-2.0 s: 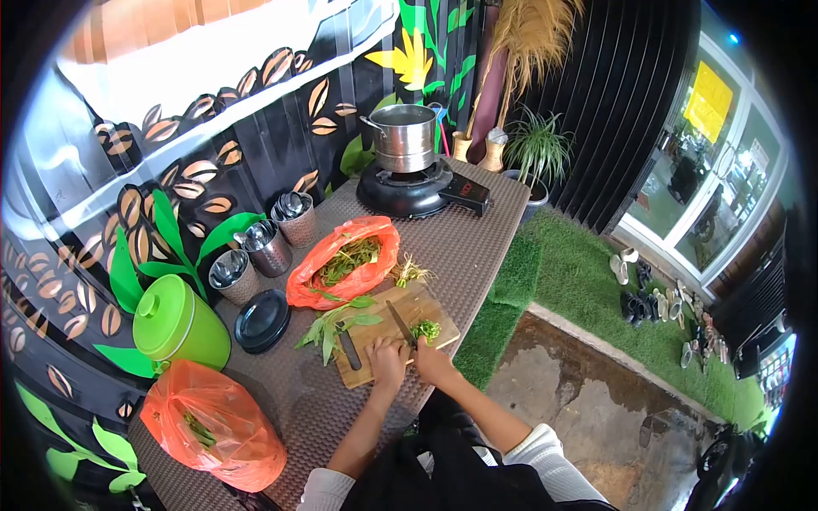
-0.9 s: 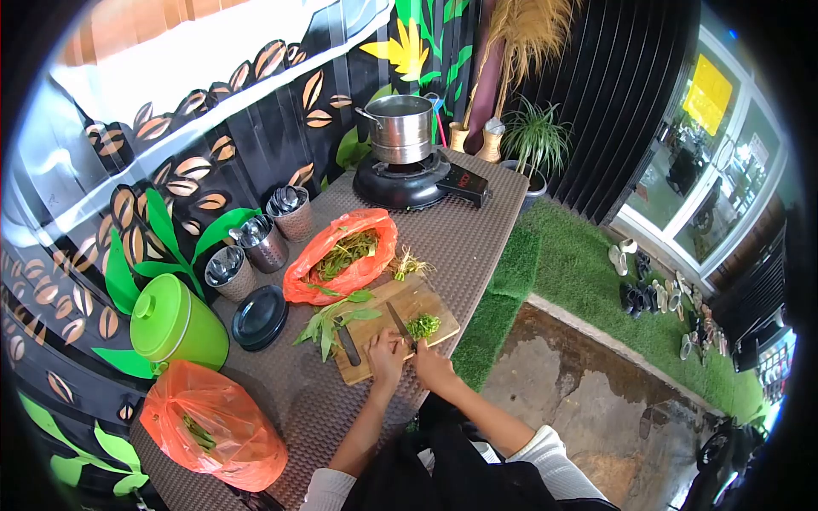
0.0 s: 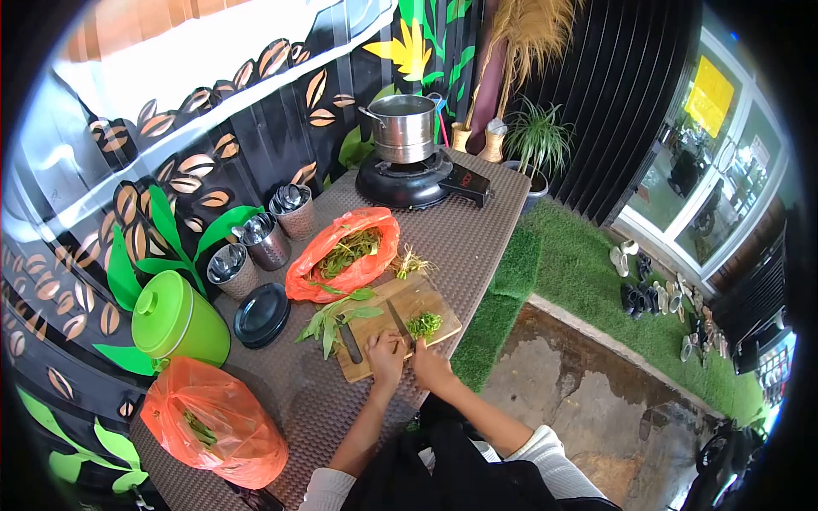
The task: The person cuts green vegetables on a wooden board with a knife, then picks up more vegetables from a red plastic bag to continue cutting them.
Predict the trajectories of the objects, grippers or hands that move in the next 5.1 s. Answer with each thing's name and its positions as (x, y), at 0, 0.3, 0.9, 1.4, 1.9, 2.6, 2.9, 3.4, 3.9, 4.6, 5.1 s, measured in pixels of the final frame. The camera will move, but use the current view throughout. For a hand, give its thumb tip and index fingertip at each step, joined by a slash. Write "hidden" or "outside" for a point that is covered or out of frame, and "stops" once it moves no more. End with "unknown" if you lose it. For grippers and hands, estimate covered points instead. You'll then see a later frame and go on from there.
kitchen knife with black handle: (403, 328) (405, 326) (407, 321) (404, 318) (397, 329) (391, 342) (393, 343) (408, 335) (411, 342) (405, 343) (411, 346)
left hand: (402, 338)/(398, 334) (400, 338)/(397, 333) (384, 305)/(382, 301) (347, 302)/(346, 294) (344, 302)/(343, 291) (335, 313)/(335, 301) (336, 313)/(337, 308) (348, 297)/(349, 292) (394, 258)/(395, 256) (346, 314)/(344, 308) (349, 312)/(347, 311)
right hand: (414, 356)/(422, 347) (416, 353)/(423, 340) (415, 348)/(427, 342) (419, 340)/(429, 332) (408, 345)/(419, 335) (408, 357)/(414, 343) (410, 357)/(418, 349) (423, 352)/(431, 341) (425, 353)/(433, 346) (420, 361)/(428, 351) (424, 368)/(433, 361)

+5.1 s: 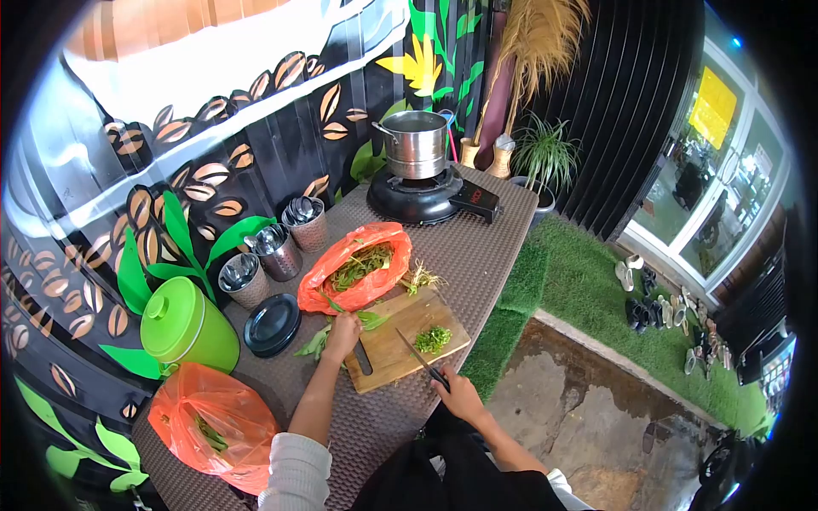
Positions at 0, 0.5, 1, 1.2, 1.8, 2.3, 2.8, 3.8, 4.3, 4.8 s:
kitchen knife with black handle: (422, 359) (428, 345) (422, 341) (423, 341) (420, 336) (418, 333) (420, 340) (413, 333) (413, 334) (412, 342)
leafy green herb stalk: (350, 330) (391, 336) (403, 346) (409, 350) (409, 355) stops
left hand: (360, 324)/(358, 323) (396, 348)/(397, 342) (404, 351)/(404, 346) (411, 356)/(415, 350) (407, 362)/(415, 352) (405, 361)/(414, 349) (405, 361)/(415, 348) (406, 362)/(413, 350) (407, 354)/(407, 349) (407, 355)/(406, 351)
right hand: (434, 380)/(443, 373) (439, 366)/(447, 359) (429, 364)/(439, 361) (432, 361)/(442, 360) (430, 356)/(439, 353) (427, 353)/(436, 349) (430, 360)/(439, 355) (420, 354)/(430, 352) (420, 354)/(430, 351) (420, 367)/(431, 362)

